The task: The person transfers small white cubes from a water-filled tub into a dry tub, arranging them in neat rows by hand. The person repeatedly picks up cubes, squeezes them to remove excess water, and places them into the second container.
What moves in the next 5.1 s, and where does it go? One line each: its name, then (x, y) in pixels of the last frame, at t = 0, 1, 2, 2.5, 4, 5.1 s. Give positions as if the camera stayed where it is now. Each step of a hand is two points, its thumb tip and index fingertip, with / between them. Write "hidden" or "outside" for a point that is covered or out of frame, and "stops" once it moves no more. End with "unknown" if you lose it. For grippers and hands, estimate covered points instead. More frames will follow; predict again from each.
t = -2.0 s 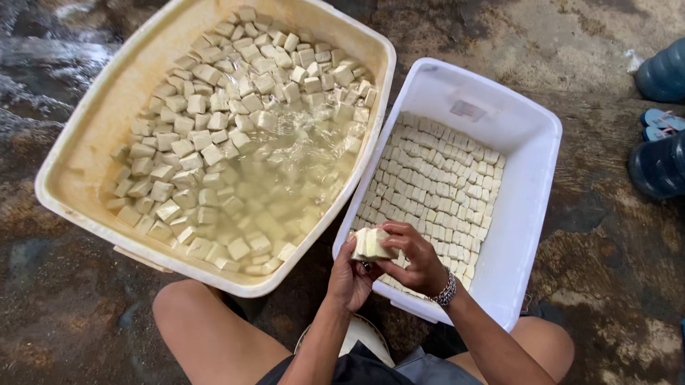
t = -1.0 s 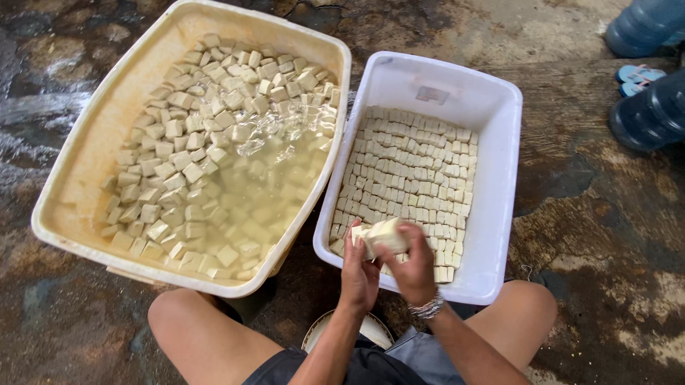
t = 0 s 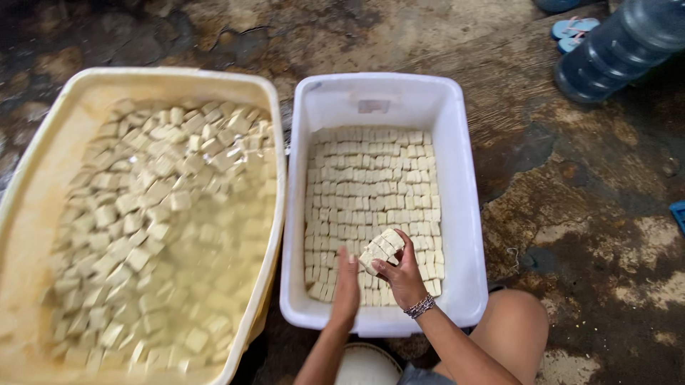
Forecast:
stack of white tofu cubes: (381, 250) (414, 142) (411, 143) (408, 142) hidden hidden
left hand: (346, 257)/(339, 243) (296, 240)/(268, 217) (294, 242)/(265, 216) (295, 236)/(268, 213) (209, 283)/(200, 275) (174, 254)/(180, 248)
right hand: (374, 262)/(395, 229) (414, 146)/(404, 139) (416, 156)/(419, 138) (407, 150)/(412, 137) (252, 174)/(260, 164) (242, 156)/(248, 140)

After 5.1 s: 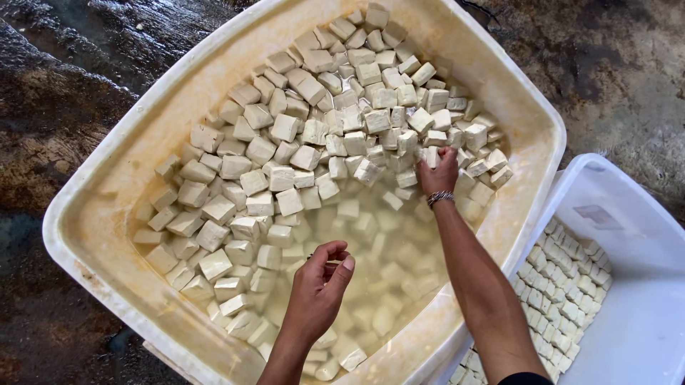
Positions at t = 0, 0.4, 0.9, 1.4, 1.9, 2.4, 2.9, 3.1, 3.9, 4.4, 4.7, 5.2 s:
stack of white tofu cubes: (431, 157) (408, 167) (425, 168) (415, 185) (395, 181) (353, 198) (366, 181) (366, 195) (389, 215) (524, 305) (525, 331) outside
small handful of white tofu cubes: hidden hidden hidden hidden hidden hidden hidden hidden hidden (331, 240) (399, 289) hidden
left hand: (349, 261)/(345, 246) (350, 260)/(346, 245) (345, 257)/(342, 241) (341, 255)/(338, 240) (315, 243)/(318, 232) (270, 234)/(278, 224) (277, 234)/(285, 223) (284, 234)/(292, 224) (319, 226)/(314, 221) (345, 244)/(329, 228) (401, 282)/(391, 266) (483, 365)/(474, 345)
right hand: (421, 158)/(442, 150) (398, 175)/(416, 158) (414, 178)/(430, 158) (405, 200)/(411, 178) (387, 191)/(407, 177) (358, 216)/(346, 193) (363, 201)/(366, 165) (368, 218)/(364, 186) (381, 234)/(411, 192) (504, 320)/(547, 284) (497, 354)/(553, 322) outside

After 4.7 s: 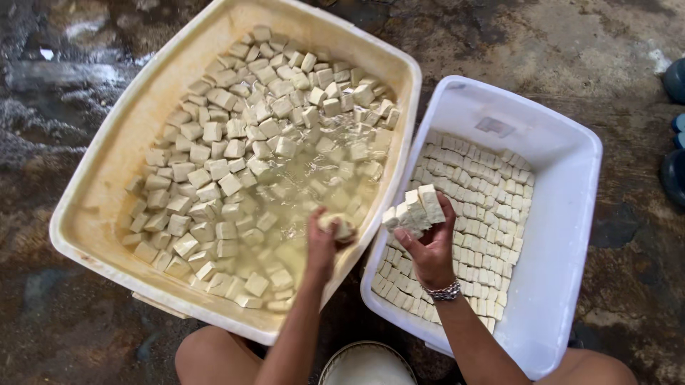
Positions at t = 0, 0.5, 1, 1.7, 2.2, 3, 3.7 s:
stack of white tofu cubes: (414, 211) (437, 265) (454, 273) (466, 253) (485, 161) (480, 166) (474, 166)
left hand: (332, 217)/(327, 211) (410, 258)/(406, 249) (425, 258)/(435, 254) (437, 245)/(442, 251) (404, 241)/(403, 216) (407, 252)/(402, 230) (401, 249)/(398, 229)
right hand: (399, 235)/(432, 197) (436, 284)/(455, 263) (445, 294)/(478, 268) (452, 263)/(489, 237) (490, 173)/(481, 156) (476, 175)/(467, 163) (474, 173)/(476, 161)

